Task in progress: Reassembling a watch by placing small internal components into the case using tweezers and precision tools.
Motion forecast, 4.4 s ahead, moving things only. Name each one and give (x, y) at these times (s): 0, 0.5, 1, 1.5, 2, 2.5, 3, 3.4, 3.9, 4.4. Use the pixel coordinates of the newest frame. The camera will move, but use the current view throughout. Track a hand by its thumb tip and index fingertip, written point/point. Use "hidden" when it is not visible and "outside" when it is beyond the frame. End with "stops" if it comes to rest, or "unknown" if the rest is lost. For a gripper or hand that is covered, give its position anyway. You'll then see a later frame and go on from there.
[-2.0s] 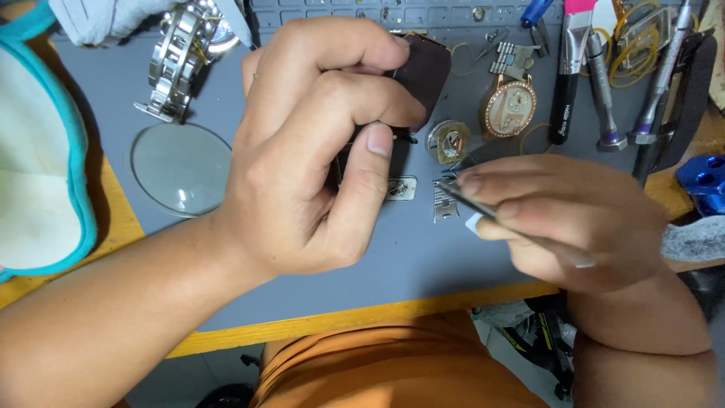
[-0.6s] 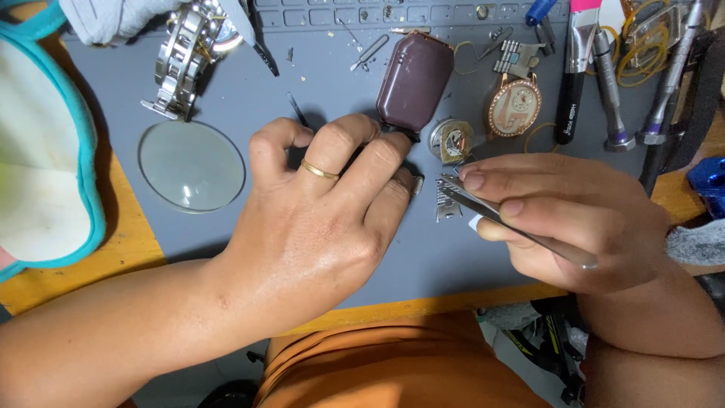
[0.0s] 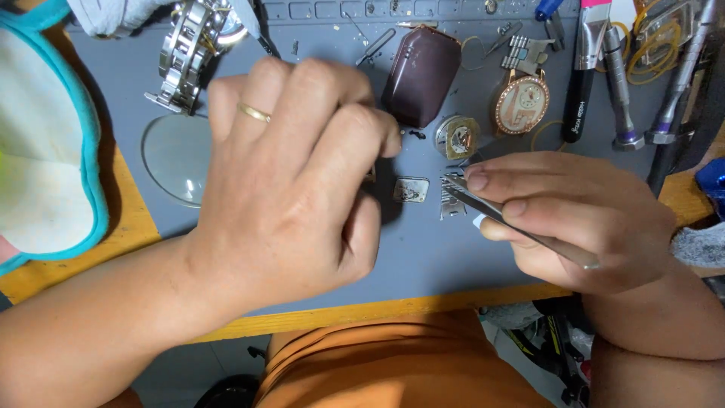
metal tweezers: (519, 227) (483, 232) (466, 233) (459, 233) (459, 232) (480, 227) (458, 232) (455, 232) (473, 231) (581, 173)
left hand: (334, 177)/(370, 149) (325, 137)/(378, 116) (353, 153)/(392, 145) (351, 147)/(388, 149) (350, 140)/(386, 150) (329, 136)/(384, 154) (327, 141)/(379, 152) (328, 146)/(376, 155) (327, 141)/(379, 154) (342, 137)/(394, 147)
right hand: (482, 230)/(513, 212) (457, 238)/(478, 215) (441, 238)/(456, 223) (440, 235)/(452, 219) (436, 233)/(449, 217) (463, 241)/(471, 213) (437, 229)/(445, 215) (434, 222)/(445, 215) (468, 246)/(468, 218) (542, 174)/(561, 159)

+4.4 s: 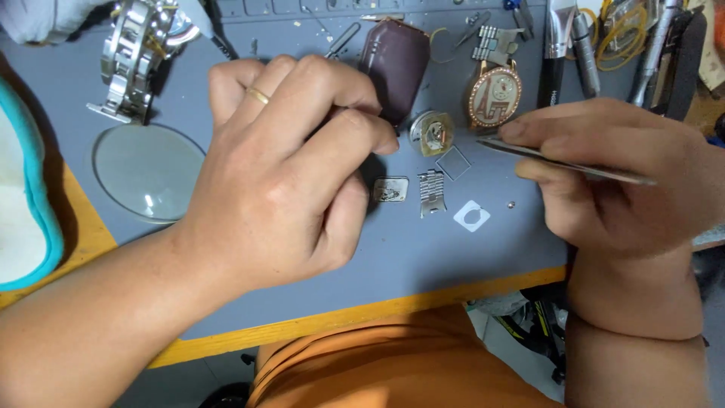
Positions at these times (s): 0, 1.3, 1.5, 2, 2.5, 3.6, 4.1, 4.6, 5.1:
metal tweezers: (564, 163) (641, 118) (639, 120) (564, 163) (560, 163) (579, 168) (542, 158) stops
dark gray precision screwdriver: (621, 163) (621, 163) (621, 163) (621, 163) (621, 163) (621, 163) (621, 163) (664, 141) outside
left hand: (319, 141)/(375, 149) (355, 151)/(397, 160) (359, 152)/(401, 159) (448, 212)/(442, 183) (440, 219)/(440, 189) (457, 210)/(454, 201) (453, 213)/(454, 209) (441, 212)/(443, 201) (419, 211)/(422, 197)
right hand: (527, 165)/(544, 149) (632, 135)/(631, 86) (628, 135)/(623, 92) (570, 177)/(578, 132) (564, 184)/(589, 140) (576, 159)/(570, 145) outside (638, 205)/(662, 187) outside

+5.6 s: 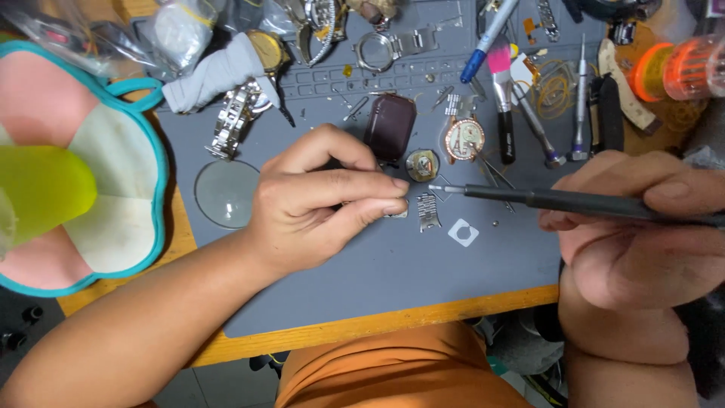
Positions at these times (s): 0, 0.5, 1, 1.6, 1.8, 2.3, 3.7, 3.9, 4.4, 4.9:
dark gray precision screwdriver: (583, 203) (552, 230) (543, 261) (537, 259) (536, 259) (537, 258) (547, 184) (540, 178) (531, 165) (524, 164)
left hand: (399, 204)/(401, 184) (404, 214)/(410, 191) (408, 226)/(412, 201) (405, 224)/(412, 203) (405, 224)/(412, 203) (412, 227)/(415, 206) (392, 181)/(403, 149) (405, 190)/(412, 163) (411, 205)/(417, 181) (408, 203)/(417, 178)
right hand: (694, 243)/(651, 200) (595, 267)/(604, 241) (537, 282)/(578, 271) (564, 290)/(575, 273) (565, 289)/(572, 271) (563, 286)/(576, 272) (552, 201)/(577, 180) (551, 188)/(568, 175) (536, 172)/(547, 154) (536, 166)/(544, 156)

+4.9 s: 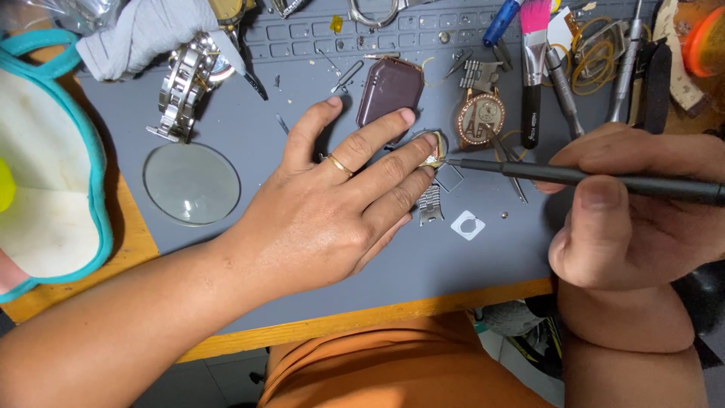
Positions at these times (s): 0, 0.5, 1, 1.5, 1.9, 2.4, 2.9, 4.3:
dark gray precision screwdriver: (587, 178) (582, 177) (576, 177) (574, 182) (572, 184) (573, 192) (570, 193) (563, 192)
right hand: (592, 173)/(599, 155) (588, 175)/(593, 154) (582, 178)/(593, 155) (576, 183)/(588, 159) (578, 182)/(586, 167) (575, 195)/(592, 180) (573, 197)/(590, 185) (566, 200)/(586, 183)

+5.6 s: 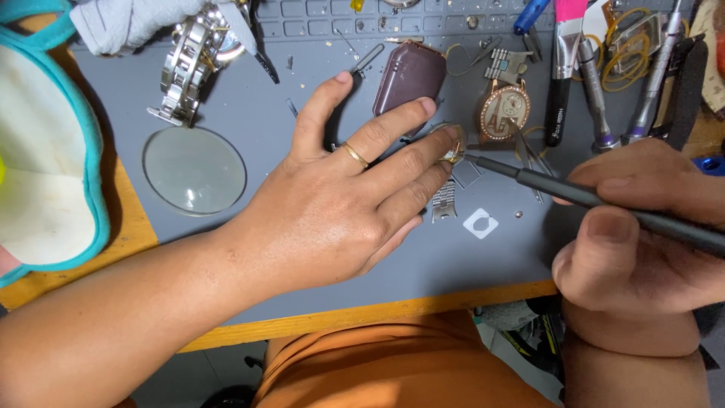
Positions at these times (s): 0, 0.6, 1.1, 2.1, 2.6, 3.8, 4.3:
dark gray precision screwdriver: (596, 199) (593, 210) (590, 211) (617, 195) (616, 205) (638, 195) (645, 197)
tiny copper watch coil: hidden hidden (458, 148) (453, 161) (436, 205) (429, 200) (435, 215)
left hand: (422, 205)/(440, 170) (425, 202)/(442, 170) (426, 199)/(439, 172) (430, 212)/(435, 172) (443, 228)/(452, 164) (431, 196)/(421, 185) (434, 202)/(427, 197)
right hand: (600, 208)/(620, 192) (598, 224)/(609, 205) (584, 214)/(605, 202) (684, 204)/(665, 186) (697, 202)/(675, 181) (715, 198)/(685, 173) (716, 197)/(686, 174)

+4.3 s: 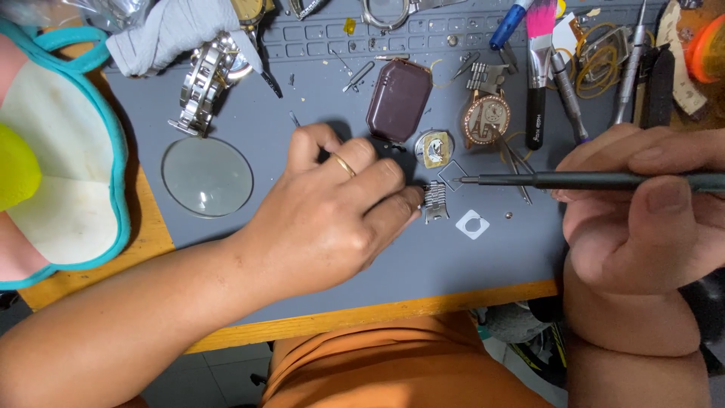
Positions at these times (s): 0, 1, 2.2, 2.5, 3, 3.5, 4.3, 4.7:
dark gray precision screwdriver: (596, 180) (653, 167) (611, 189) stops
tiny copper watch coil: (421, 206) hidden (451, 286) (430, 243) (429, 217) (431, 212) (436, 204) (434, 206)
left hand: (421, 195)/(414, 191) (408, 243)/(389, 257) (439, 283)/(436, 283) (419, 242)/(415, 251) (416, 219)/(424, 224) (417, 223)/(444, 205) (422, 213)/(436, 207) (424, 212)/(432, 213)
right hand: (658, 179)/(639, 163) (696, 148)/(670, 147) (627, 220)/(601, 218) (504, 263)/(527, 238) (428, 225)/(439, 205) (455, 216)/(439, 206) (435, 214)/(452, 199) (434, 213)/(440, 202)

